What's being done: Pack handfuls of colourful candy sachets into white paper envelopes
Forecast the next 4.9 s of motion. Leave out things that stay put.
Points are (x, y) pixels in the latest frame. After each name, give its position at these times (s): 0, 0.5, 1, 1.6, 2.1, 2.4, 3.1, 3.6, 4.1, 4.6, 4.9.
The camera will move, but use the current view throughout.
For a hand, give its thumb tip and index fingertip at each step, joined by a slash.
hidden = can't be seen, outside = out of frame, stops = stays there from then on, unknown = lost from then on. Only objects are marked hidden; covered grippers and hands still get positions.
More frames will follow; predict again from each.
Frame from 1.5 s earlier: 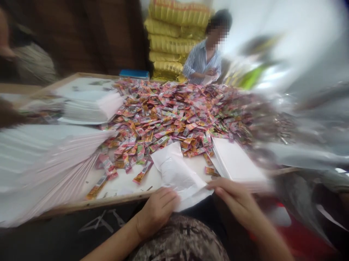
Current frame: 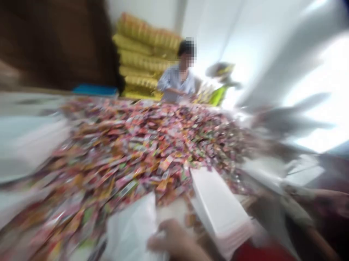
white paper envelope: (133, 231) (251, 121) hidden hidden hidden hidden hidden hidden hidden hidden hidden
handful of colourful candy sachets: hidden hidden hidden hidden (66, 180) (82, 178) (117, 198) (122, 218) (118, 223) (119, 232) (121, 225)
right hand: (154, 244)/(161, 228) (263, 123)/(263, 129) (204, 157)/(202, 155) (127, 181)/(120, 180) (110, 162)/(105, 163) (126, 187)/(124, 182) (128, 195)/(131, 188) (135, 195)/(134, 191) (130, 226)/(128, 215) (162, 198)/(150, 191) (126, 218)/(128, 203)

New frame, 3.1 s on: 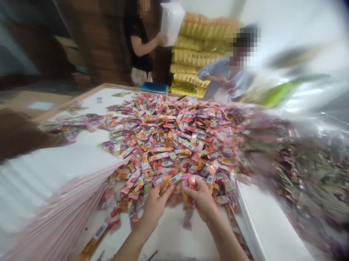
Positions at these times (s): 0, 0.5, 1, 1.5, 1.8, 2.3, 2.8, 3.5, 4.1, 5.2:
handful of colourful candy sachets: (176, 186) (176, 203) (171, 205) (176, 215) (178, 210) (162, 214) (167, 217) (140, 230) (123, 225) (125, 213)
right hand: (185, 187)/(185, 181) (188, 188)/(185, 183) (180, 212)/(178, 201) (214, 202)/(203, 191) (182, 206)/(182, 192) (189, 194)/(185, 192) (183, 223)/(178, 226) (178, 218)/(179, 210) (167, 195)/(168, 193) (165, 168)/(162, 166)

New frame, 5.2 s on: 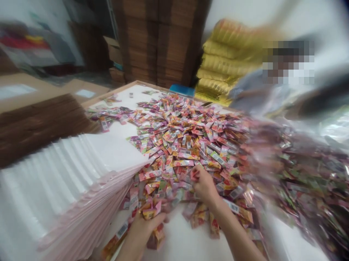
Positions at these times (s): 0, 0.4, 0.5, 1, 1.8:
handful of colourful candy sachets: (154, 217) (161, 215) (157, 215) (160, 214) (169, 241)
left hand: (167, 210)/(166, 204) (176, 208)/(174, 205) (172, 207)/(171, 204) (173, 205)/(170, 205) outside/(185, 237)
right hand: (193, 176)/(191, 173) (181, 168)/(181, 168) (184, 167)/(183, 165) (194, 159)/(193, 158) (181, 225)/(180, 221)

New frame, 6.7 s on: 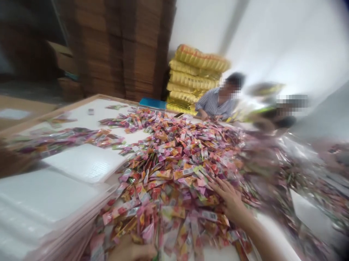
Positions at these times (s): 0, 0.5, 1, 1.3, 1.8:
handful of colourful candy sachets: (146, 243) outside outside outside outside
right hand: (226, 204)/(211, 183) (189, 191)/(186, 174) (239, 245)/(222, 229) (192, 241)/(182, 245) outside

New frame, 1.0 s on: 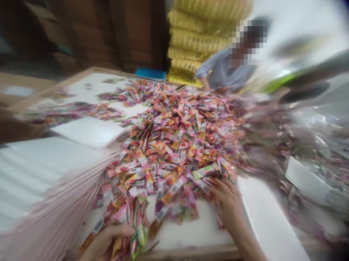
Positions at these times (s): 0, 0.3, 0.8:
handful of colourful candy sachets: (113, 227) (105, 240) (104, 244)
right hand: (222, 198)/(209, 186) (179, 192)/(170, 194) (191, 216)/(188, 216)

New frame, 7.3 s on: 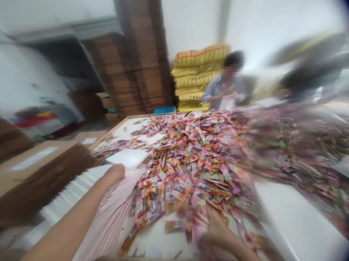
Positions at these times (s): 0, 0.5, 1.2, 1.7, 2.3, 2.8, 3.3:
handful of colourful candy sachets: (211, 201) (237, 180) (216, 217) (219, 211) (216, 216) (211, 214) (208, 218)
white paper envelope: (113, 181) (141, 183) (182, 195) (187, 192) (205, 177) (200, 170) (197, 180)
left hand: (134, 168)/(131, 169) (155, 189)/(156, 186) (202, 202)/(203, 201) (211, 206)/(213, 206) (214, 207)/(215, 199) (201, 204)/(201, 194) (206, 208)/(209, 202)

